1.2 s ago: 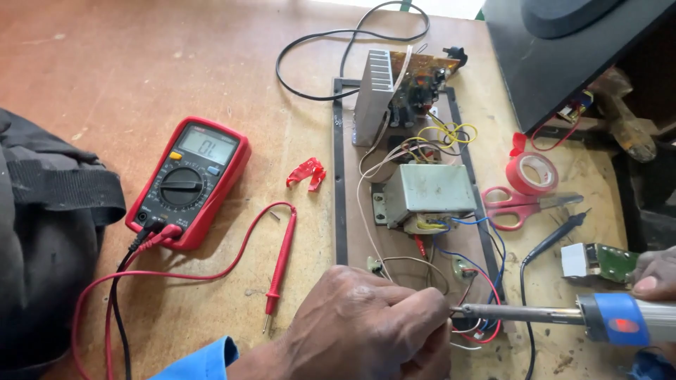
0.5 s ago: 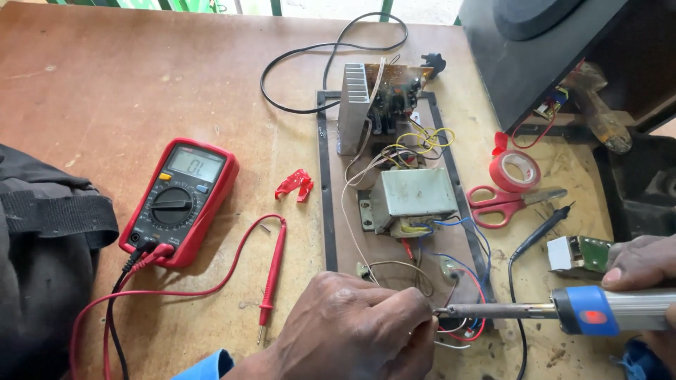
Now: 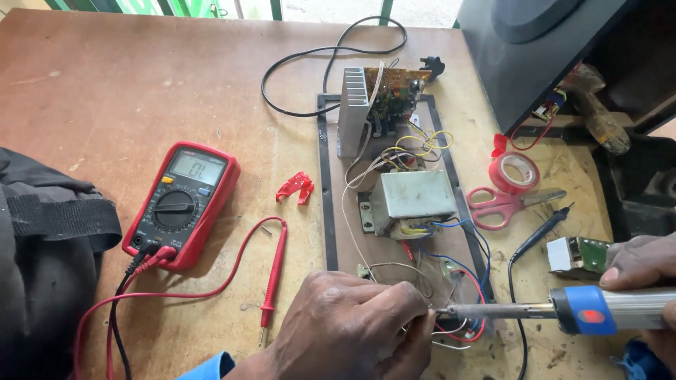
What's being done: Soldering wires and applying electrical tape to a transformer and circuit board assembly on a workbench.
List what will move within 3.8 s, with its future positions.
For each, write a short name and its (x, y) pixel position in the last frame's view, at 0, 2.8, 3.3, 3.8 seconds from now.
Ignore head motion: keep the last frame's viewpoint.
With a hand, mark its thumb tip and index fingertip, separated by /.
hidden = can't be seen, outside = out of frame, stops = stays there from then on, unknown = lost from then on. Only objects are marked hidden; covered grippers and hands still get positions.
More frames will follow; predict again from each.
soldering iron with blue collar: (584, 310) hidden outside outside
thin white wire pair: (346, 218) (358, 239) stops
left hand: (425, 307)/(400, 328) (405, 277)/(396, 272) (331, 196)/(321, 191) (302, 208)/(304, 182)

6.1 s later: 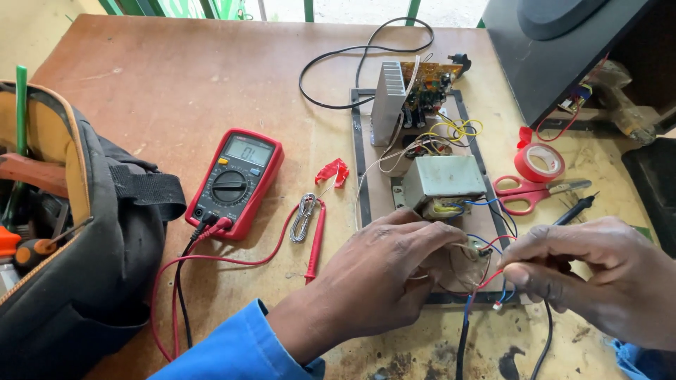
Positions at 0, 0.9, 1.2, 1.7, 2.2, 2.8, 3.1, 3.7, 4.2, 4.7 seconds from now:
black power cable: (463, 340) (458, 335) (480, 318) (512, 306) (571, 289) (556, 274) (571, 281) (594, 282) (601, 275) (618, 271)
thin red wire: (505, 264) (520, 269) (520, 269) (493, 227) (494, 209) (496, 207) (514, 225) (525, 239) (520, 237) (530, 232)
left hand: (421, 283)/(463, 246) (449, 255)/(447, 251) (441, 245)/(458, 228) (451, 250)/(458, 229) (440, 230)/(438, 230) (445, 231)/(461, 209) (491, 240)/(483, 224) (501, 252)/(497, 245) (472, 255)/(483, 188) (421, 200)/(408, 211)
right hand: (510, 279)/(493, 279) (457, 366)/(478, 340) (473, 338)/(483, 339) (499, 280)/(483, 261) (530, 247)/(509, 223) (507, 240)/(508, 234) (516, 255)/(506, 230) (536, 259)/(514, 248) (523, 256)/(516, 242) (539, 248)/(529, 231)

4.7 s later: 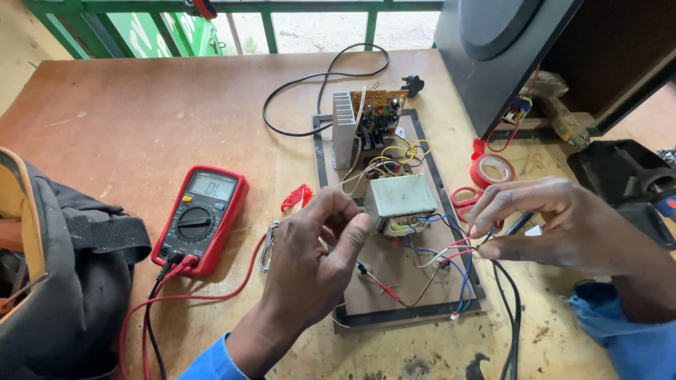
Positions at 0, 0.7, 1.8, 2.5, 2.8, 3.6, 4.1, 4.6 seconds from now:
roll of red electrical tape: (492, 172) (489, 171) (423, 254) (435, 240) (373, 213) (390, 218) (389, 216) (398, 215)
black power cable: (511, 283) (497, 284) stops
left hand: (371, 221)/(359, 232) (376, 236)/(376, 219) (387, 270)/(400, 272) (383, 290)/(415, 259) (383, 259)/(380, 242) (388, 240)/(396, 237) (384, 243)/(389, 240) (393, 249)/(393, 237)
right hand: (484, 256)/(475, 240) (495, 187)/(491, 180) (452, 269)/(440, 221) (448, 241)/(443, 197) (449, 249)/(494, 207) (430, 246)/(471, 223) (431, 250)/(480, 217) (442, 252)/(469, 211)

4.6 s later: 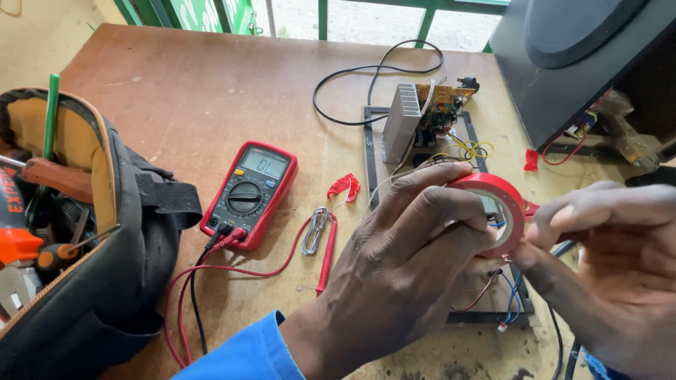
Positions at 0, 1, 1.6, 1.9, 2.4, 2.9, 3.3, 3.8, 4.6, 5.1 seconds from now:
roll of red electrical tape: (484, 215) (476, 244) (439, 244) (428, 227) (393, 225) (415, 201) (432, 179) (442, 200) (368, 231) (345, 241)
red-handled scissors: (531, 210) (531, 210) (531, 210) (532, 217) (589, 152) (572, 167) (559, 243) (541, 233) (549, 206) (536, 213)
strip of red tape: hidden (544, 260) (481, 204) (467, 188) (405, 162) (434, 139) (446, 122) (466, 126) (393, 184) (529, 240)
left hand: (488, 248)/(489, 236) (527, 272)/(459, 261) (458, 211)/(467, 216) (431, 180)/(450, 188) (369, 149)/(397, 185) (424, 186)/(456, 164) (432, 190)/(466, 137) (451, 210)/(485, 135) (373, 242)/(396, 194) (531, 302)/(542, 182)
right hand: (516, 260)/(554, 221) (591, 278)/(575, 267) (565, 189)/(551, 181) (527, 233)/(507, 198) (600, 163)/(618, 144) (659, 213)/(609, 210) (597, 299)/(550, 226) (572, 280)/(538, 214) (557, 225)/(566, 225) (587, 227)/(546, 198)

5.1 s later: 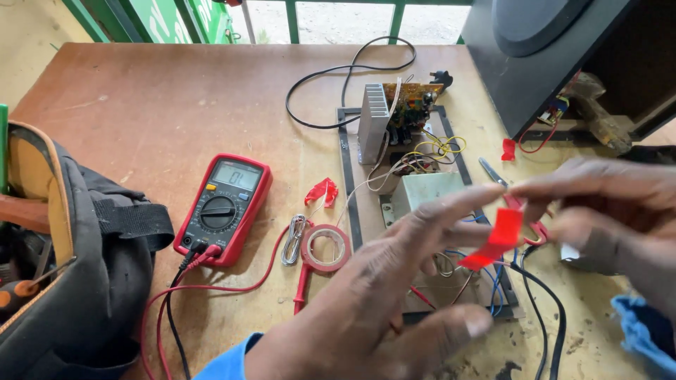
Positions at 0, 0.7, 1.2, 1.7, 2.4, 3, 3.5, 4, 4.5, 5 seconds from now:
strip of red tape: (499, 236) (568, 201) (522, 236) (506, 230) (509, 273) (480, 275) (487, 271) (495, 267) (504, 276) (489, 285)
black power cable: (549, 292) (549, 292) (547, 310) (527, 303) (528, 337) (528, 337) (528, 337) (528, 337) (528, 337) (516, 346)
thin red wire: (507, 250) (506, 251) (492, 257) (481, 256) (489, 243) (485, 244) (487, 244) (490, 245) (492, 246) (485, 236)
left hand: (486, 309)/(498, 180) (486, 274)/(487, 244) (482, 270)/(470, 290) (463, 270)/(464, 287) (451, 255)/(451, 270) (445, 266)/(450, 235) (457, 264)/(457, 270) (481, 254)/(471, 258) (471, 264)/(465, 240) (447, 267)/(461, 269)
right hand: (558, 217)/(519, 189) (522, 269)/(559, 195) (494, 281)/(512, 225) (495, 279)/(512, 216) (536, 298)/(518, 259) (494, 286)/(482, 279) (509, 291)/(479, 260) (511, 297)/(491, 251) (526, 275)/(521, 279) (500, 289)/(479, 280)

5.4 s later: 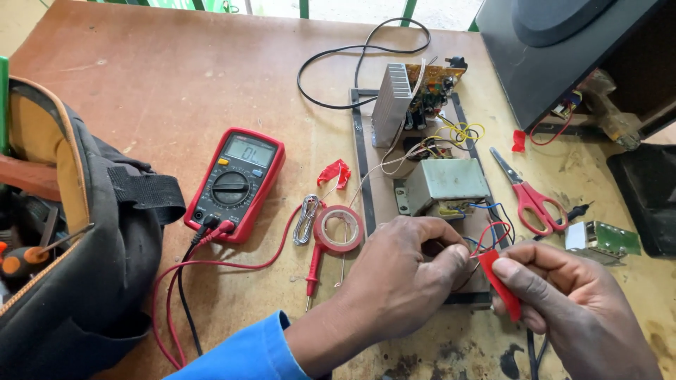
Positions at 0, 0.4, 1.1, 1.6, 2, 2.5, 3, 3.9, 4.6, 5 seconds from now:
strip of red tape: (500, 283) (485, 280) (472, 277) (465, 267) (461, 233) (469, 244) (467, 246) (467, 246) (475, 241) (475, 238)
black power cable: (530, 343) (526, 356) (530, 350) (526, 323) (513, 277) (521, 275) (524, 317) (528, 321) (531, 319) (527, 332)
thin red wire: (499, 226) (497, 223) (499, 222) (487, 224) (491, 213) hidden hidden hidden hidden hidden
left hand: (460, 249)/(465, 264) (455, 243)/(465, 258) (457, 243)/(462, 253) (451, 236)/(457, 244) (448, 229)/(453, 232) (453, 236)/(456, 234) (457, 235)/(456, 231) (468, 255)/(463, 218) (461, 232)/(459, 203) (462, 240)/(453, 199)
right hand: (499, 265)/(489, 275) (475, 256)/(469, 266) (488, 257)/(472, 279) (477, 252)/(475, 200) (479, 273)/(492, 208) (471, 266)/(455, 215) (477, 257)/(473, 237) (480, 260)/(482, 250) (485, 266)/(483, 253) (495, 296)/(473, 261)

